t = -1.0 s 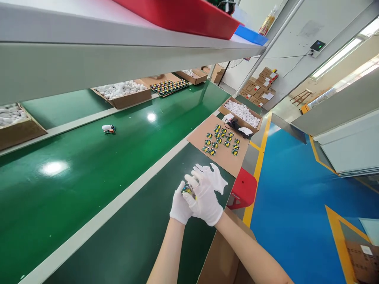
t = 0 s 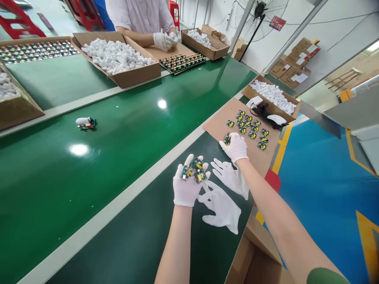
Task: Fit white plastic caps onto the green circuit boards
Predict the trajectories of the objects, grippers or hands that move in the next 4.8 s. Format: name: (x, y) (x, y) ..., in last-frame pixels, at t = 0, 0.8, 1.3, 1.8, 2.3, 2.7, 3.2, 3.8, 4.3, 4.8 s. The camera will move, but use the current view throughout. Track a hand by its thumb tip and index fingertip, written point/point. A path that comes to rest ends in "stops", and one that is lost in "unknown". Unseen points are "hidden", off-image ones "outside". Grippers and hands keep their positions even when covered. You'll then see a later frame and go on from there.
small bunch of green circuit boards: (227, 140) (227, 144) (237, 141) (201, 163) hidden hidden hidden hidden hidden hidden
green circuit board: hidden hidden hidden (223, 133) (223, 133) (221, 133) (190, 173) (190, 173) (192, 173) hidden
small bunch of green circuit boards: hidden hidden hidden hidden (230, 124) (230, 124) (230, 124) (230, 124) (224, 146) (197, 164)
left hand: (182, 163)/(190, 154) (184, 162)/(191, 155) (184, 162)/(193, 156) (184, 161)/(196, 158) (184, 162)/(192, 158) (184, 161)/(192, 157) (185, 162)/(194, 161) stops
right hand: (221, 142)/(228, 137) (220, 145)/(229, 134) (230, 138)/(235, 138) (200, 152)/(201, 155) (223, 156)/(225, 150) (220, 136)/(219, 127) (185, 188)/(179, 161) (225, 125)/(233, 120) (215, 147)/(222, 139) (188, 176)/(189, 159)

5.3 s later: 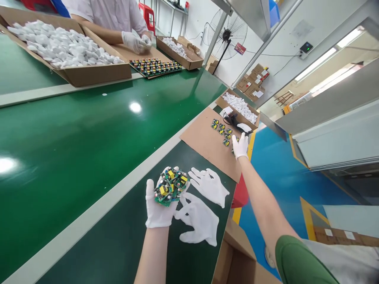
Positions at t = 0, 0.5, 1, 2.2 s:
few green and yellow circuit boards: (237, 145) (221, 144) (221, 148) (234, 153)
right hand: (233, 136)/(240, 131) (219, 146)/(222, 138) (217, 152)/(222, 145) (230, 150)/(232, 151)

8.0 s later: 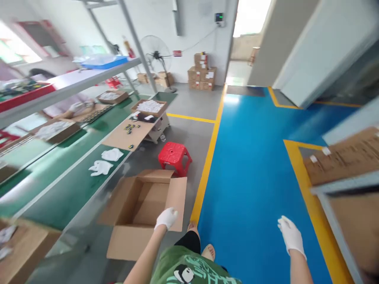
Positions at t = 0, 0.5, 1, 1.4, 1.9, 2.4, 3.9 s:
left hand: (177, 215)/(175, 212) (177, 171)/(174, 173) (176, 157)/(174, 161) (165, 148)/(159, 152) (131, 145)/(127, 147) (132, 133)/(128, 135) (124, 130)/(121, 134)

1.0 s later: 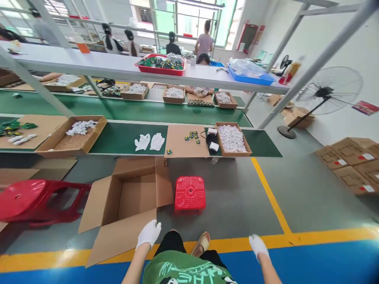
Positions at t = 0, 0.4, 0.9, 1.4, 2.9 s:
left hand: (162, 224)/(159, 222) (175, 196)/(169, 190) (173, 149)/(169, 148) (188, 141)/(185, 138) (188, 133)/(184, 133)
right hand: (245, 213)/(247, 210) (198, 159)/(200, 153) (191, 140)/(193, 134) (188, 138)/(188, 133) (192, 140)/(191, 138)

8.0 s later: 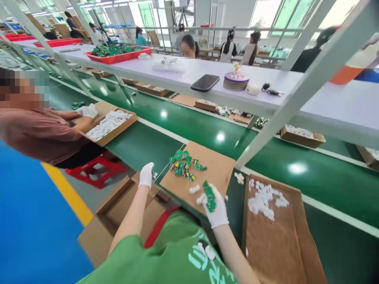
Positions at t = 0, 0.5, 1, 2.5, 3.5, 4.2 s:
handful of green circuit boards: (153, 174) (160, 160) (160, 156) stops
handful of green circuit boards: (197, 195) (181, 157) (185, 158) stops
green circuit board with yellow transformer: hidden hidden (156, 163) (182, 194) (183, 194) (175, 202)
white plastic cap: (200, 200) (200, 200) (200, 200) (192, 200) (186, 202) (181, 206)
left hand: (153, 162)/(155, 162) (165, 163)/(161, 155) (159, 165)/(157, 158) (181, 191)/(189, 188) (182, 191)/(187, 194) (181, 194)/(183, 207)

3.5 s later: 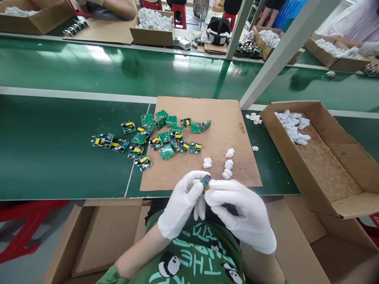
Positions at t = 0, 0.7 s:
green circuit board with yellow transformer: (206, 182) (202, 211)
white plastic cap: (214, 192) (211, 206)
left hand: (204, 180)/(209, 178) (208, 187)/(221, 207)
right hand: (215, 202)/(210, 198) (211, 219)/(212, 201)

